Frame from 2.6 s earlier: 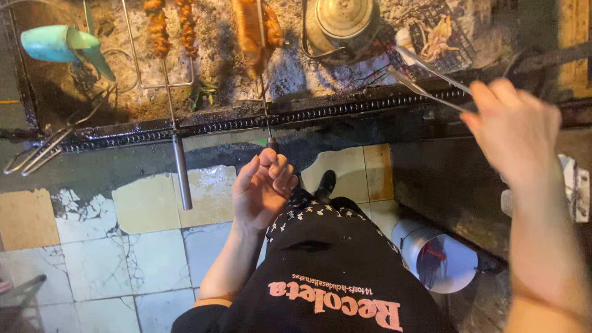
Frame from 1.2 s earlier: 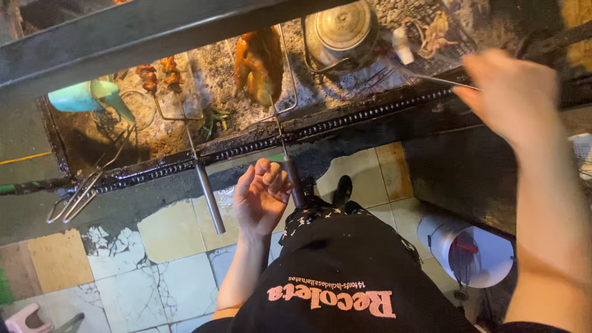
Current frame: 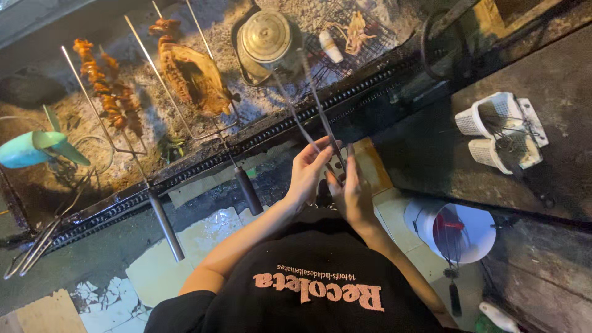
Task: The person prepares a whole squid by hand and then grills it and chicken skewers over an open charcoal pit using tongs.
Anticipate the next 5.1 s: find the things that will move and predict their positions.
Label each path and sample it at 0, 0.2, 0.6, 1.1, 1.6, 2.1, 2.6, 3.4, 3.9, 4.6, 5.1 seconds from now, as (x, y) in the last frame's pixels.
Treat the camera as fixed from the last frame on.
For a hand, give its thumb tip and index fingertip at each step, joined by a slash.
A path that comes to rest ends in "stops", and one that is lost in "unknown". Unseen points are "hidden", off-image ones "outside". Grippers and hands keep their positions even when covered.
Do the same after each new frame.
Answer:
metal serrated tongs: (314, 116) (348, 102) (400, 47) (395, 37) (395, 39) (374, 49) (365, 56) (383, 39) (374, 39) (355, 55) (361, 54)
white squid body tube: (330, 46) (330, 46) (330, 46) (330, 46) (330, 46) (330, 46) (336, 43) (348, 29) (345, 22) (319, 51) (325, 46)
left hand: (329, 150)/(333, 138) (338, 154)/(335, 137) (329, 157)/(325, 143) (319, 153)/(315, 140) (322, 154)/(319, 140) (322, 154)/(319, 139) (318, 152)/(316, 138) (316, 153)/(316, 140) stops
right hand: (328, 173)/(349, 144) (362, 163)/(376, 149) (412, 62)/(424, 53) (417, 49)/(423, 48) (409, 55)/(411, 62) (386, 66)/(397, 58) (375, 71)/(385, 64) (396, 53)/(406, 47) (391, 63)/(399, 52) (369, 68)/(376, 56) (379, 66)/(387, 57)

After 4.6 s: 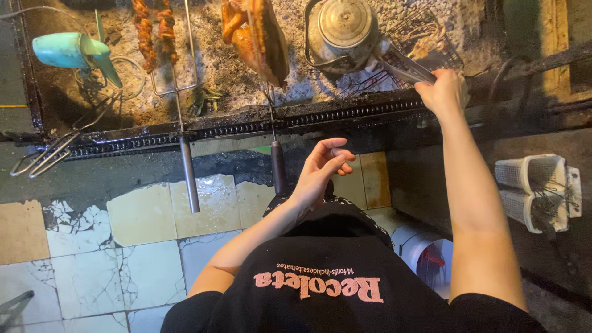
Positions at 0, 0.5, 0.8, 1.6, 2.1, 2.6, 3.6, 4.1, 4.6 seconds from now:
metal serrated tongs: (407, 68) (412, 69) (424, 60) (446, 123) (371, 149) (432, 117) (422, 67) (439, 94) (405, 124)
white squid body tube: (378, 54) (384, 51) (395, 45) (392, 58) (392, 58) (392, 58) (406, 47) (413, 50) (413, 50)
left hand: (341, 157)/(343, 143) (341, 157)/(343, 142) (348, 161)/(351, 147) (348, 161)/(350, 148) (378, 199)/(385, 185) (376, 193)/(374, 166) (357, 182)/(360, 162) (349, 177)/(352, 159) (352, 181)/(356, 166)
right hand: (417, 86)/(427, 76) (426, 87)/(437, 80) (439, 72)/(449, 67) (430, 172)/(423, 167) (380, 201)/(364, 203) (430, 154)/(455, 140) (424, 91)/(451, 66) (438, 127)/(461, 122) (396, 157)/(408, 168)

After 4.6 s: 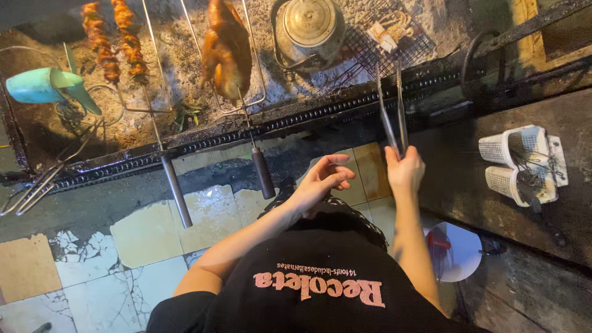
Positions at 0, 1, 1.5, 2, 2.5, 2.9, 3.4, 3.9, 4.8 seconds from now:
metal serrated tongs: (393, 113) (400, 62) (394, 61) (402, 62) (396, 65) (443, 76) (365, 115) (456, 56) (431, 24)
white squid body tube: (382, 38) (377, 44) (367, 53) (370, 55) stops
left hand: (343, 174)/(346, 159) (335, 169)/(340, 156) (336, 171)/(341, 157) (336, 171)/(341, 157) (339, 174)/(345, 159) (335, 170)/(340, 157) (361, 173)/(375, 177) (350, 167)/(356, 157) (335, 165)/(338, 151)
right hand: (388, 146)/(402, 157) (409, 81)/(425, 76) (406, 78)/(420, 70) (411, 82)/(428, 74) (407, 82)/(425, 75) (440, 118)/(451, 122) (369, 169)/(354, 184) (460, 96)/(489, 78) (440, 45)/(456, 40)

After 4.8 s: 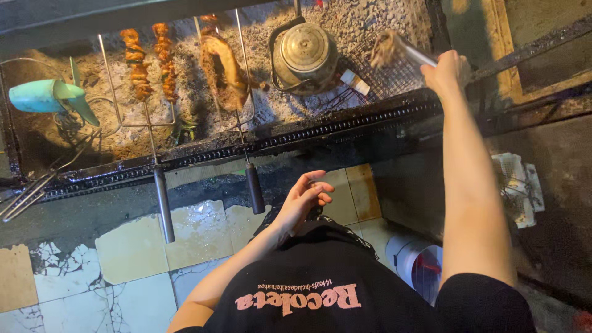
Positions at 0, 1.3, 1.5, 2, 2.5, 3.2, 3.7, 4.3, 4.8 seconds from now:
metal serrated tongs: (414, 54) (396, 158) (409, 161) (431, 143) (451, 117) (387, 94) (394, 83) (393, 87) (403, 85)
white squid body tube: (355, 82) (355, 82) (355, 82) (355, 82) (355, 82) (355, 82) (363, 76) (356, 91) (372, 82)
left hand: (319, 187)/(323, 173) (361, 213)/(373, 209) (363, 210)/(372, 213) (362, 212)/(378, 196) (345, 197)/(354, 186) (335, 199)/(338, 181) (333, 198)/(336, 180) (333, 200)/(336, 182) (329, 200)/(332, 181)
right hand: (424, 73)/(439, 69) (372, 213)/(354, 214) (369, 221)/(358, 211) (386, 203)/(390, 185) (415, 170)/(447, 171) (397, 112)/(416, 93) (408, 100)/(423, 86) (410, 101)/(426, 85) (418, 100)/(435, 91)

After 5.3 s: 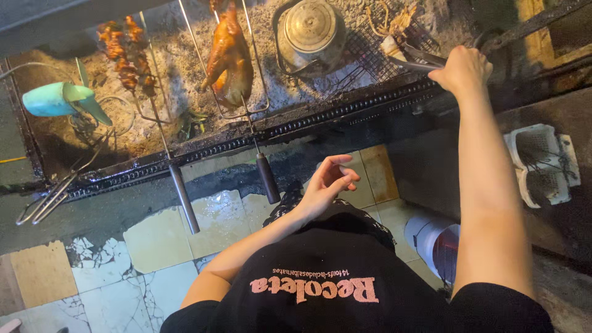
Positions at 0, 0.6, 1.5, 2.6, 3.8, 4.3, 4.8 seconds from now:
metal serrated tongs: (418, 60) (409, 95) (372, 96) (427, 47) outside outside outside
white squid body tube: (392, 50) hidden hidden (394, 38) (487, 306) outside outside
left hand: (347, 178)/(350, 158) (358, 159)/(369, 149) (379, 155)/(386, 147) (313, 150)/(329, 140) (455, 309)/(479, 273) outside outside
right hand: (430, 75)/(453, 63) (416, 158)/(386, 162) (365, 157)/(376, 141) (437, 65)/(461, 55) outside outside outside

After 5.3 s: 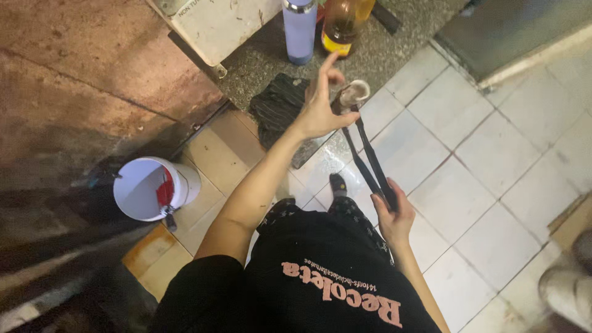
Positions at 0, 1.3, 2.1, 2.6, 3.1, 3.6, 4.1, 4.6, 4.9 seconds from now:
metal serrated tongs: (367, 159) (387, 63) (353, 16) (353, 16) (353, 16) (353, 16) (362, 15) (146, 81) (15, 111)
white squid body tube: (352, 96) (302, 31) (321, 15) (318, 16) outside (319, 10) (265, 27) (21, 52) outside
left hand: (350, 107)/(335, 54) (295, 48)/(299, 30) (325, 48)/(300, 19) (332, 39)/(312, 12) (314, 7)/outside (311, 24)/outside (263, 39)/(255, 9) (39, 84)/outside outside
right hand: (374, 195)/(397, 176) (397, 98)/(412, 81) (347, 30)/outside (322, 34)/outside (314, 24)/outside (348, 13)/outside (366, 58)/(380, 30) (195, 121)/(186, 103) (94, 140)/(84, 129)

